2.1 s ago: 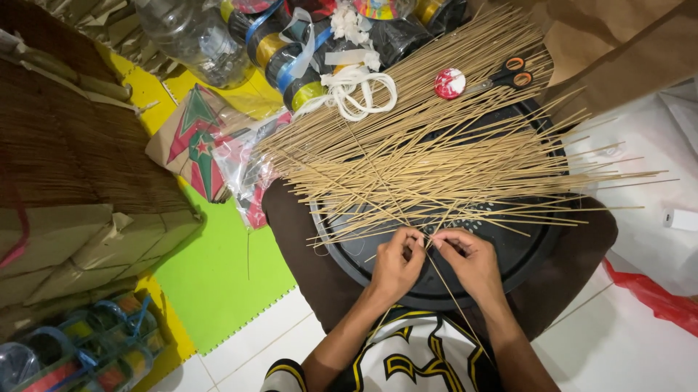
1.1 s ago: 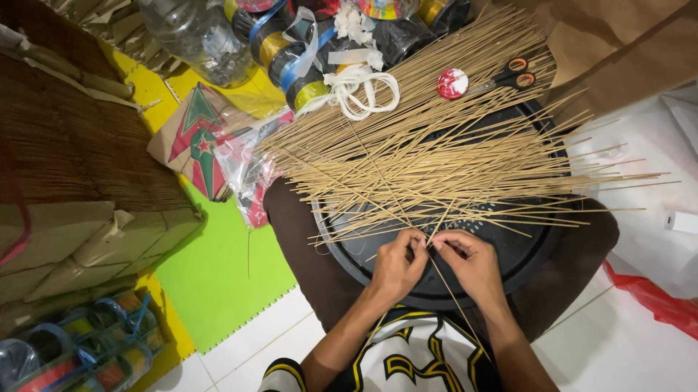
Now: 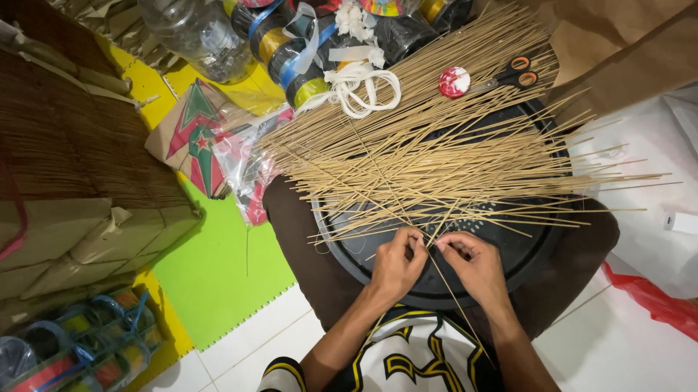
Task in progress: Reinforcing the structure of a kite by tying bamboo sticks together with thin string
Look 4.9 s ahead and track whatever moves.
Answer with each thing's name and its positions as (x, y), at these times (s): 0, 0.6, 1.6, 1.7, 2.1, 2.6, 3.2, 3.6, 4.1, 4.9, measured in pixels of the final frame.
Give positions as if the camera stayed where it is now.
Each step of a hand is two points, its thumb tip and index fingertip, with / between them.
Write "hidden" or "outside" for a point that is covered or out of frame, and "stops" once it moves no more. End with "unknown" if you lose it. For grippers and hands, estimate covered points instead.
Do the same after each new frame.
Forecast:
left hand: (419, 242)/(419, 239) (418, 244)/(417, 238) (420, 241)/(419, 229) (421, 241)/(420, 229) (422, 238)/(420, 224) (421, 235)/(420, 222) (422, 235)/(418, 220) (423, 235)/(420, 220) (424, 233)/(427, 234) (415, 233)/(419, 235)
right hand: (441, 249)/(436, 244) (443, 249)/(438, 245) (441, 246)/(437, 242) (441, 245)/(438, 241) (453, 239)/(459, 223) (428, 242)/(438, 232) (435, 239)/(428, 235) (434, 240)/(434, 233) (435, 241)/(430, 237) (439, 238)/(436, 237)

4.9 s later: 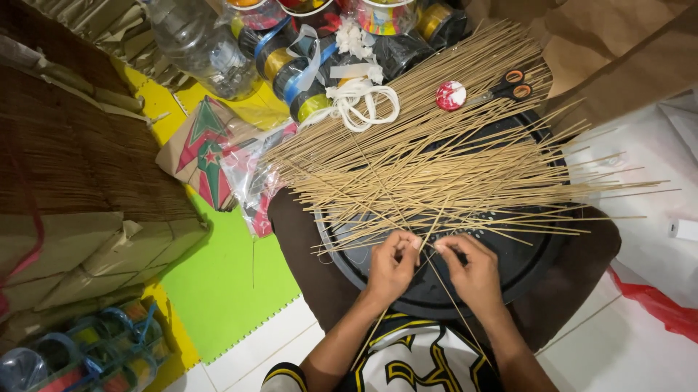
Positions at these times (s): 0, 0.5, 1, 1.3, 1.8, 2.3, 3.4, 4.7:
crossed bamboo sticks tied with thin string (kite frame): (421, 248) (417, 241) (385, 221) (387, 220) (392, 224) (430, 243) (397, 224) (395, 216)
left hand: (416, 243)/(420, 245) (413, 242)/(415, 227) (383, 216)/(382, 200) (385, 217)/(384, 201) (392, 223)/(393, 203) (422, 251)/(431, 227) (393, 229)/(397, 205) (398, 212)/(391, 205)
right hand: (439, 247)/(436, 247) (456, 237)/(454, 235) (430, 280)/(440, 273) (441, 273)/(444, 269) (480, 251)/(480, 247) (453, 224)/(437, 211) (519, 218)/(516, 204) (498, 242)/(508, 213)

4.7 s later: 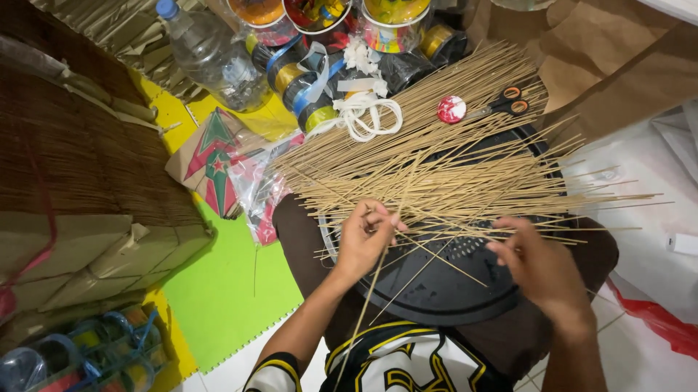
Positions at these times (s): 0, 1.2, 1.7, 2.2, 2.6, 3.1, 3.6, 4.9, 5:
crossed bamboo sticks tied with thin string (kite frame): (393, 225) (407, 222) (421, 229) (426, 228) stops
left hand: (395, 221)/(388, 215) (410, 211)/(398, 207) (421, 230)/(418, 223) (423, 232)/(428, 227) (420, 228)/(429, 229) (421, 225)/(430, 228) stops
right hand: (493, 252)/(501, 224) (461, 241)/(450, 229) (452, 237)/(444, 228) (446, 235)/(435, 228) (446, 236)/(436, 232) (448, 233)/(436, 227) stops

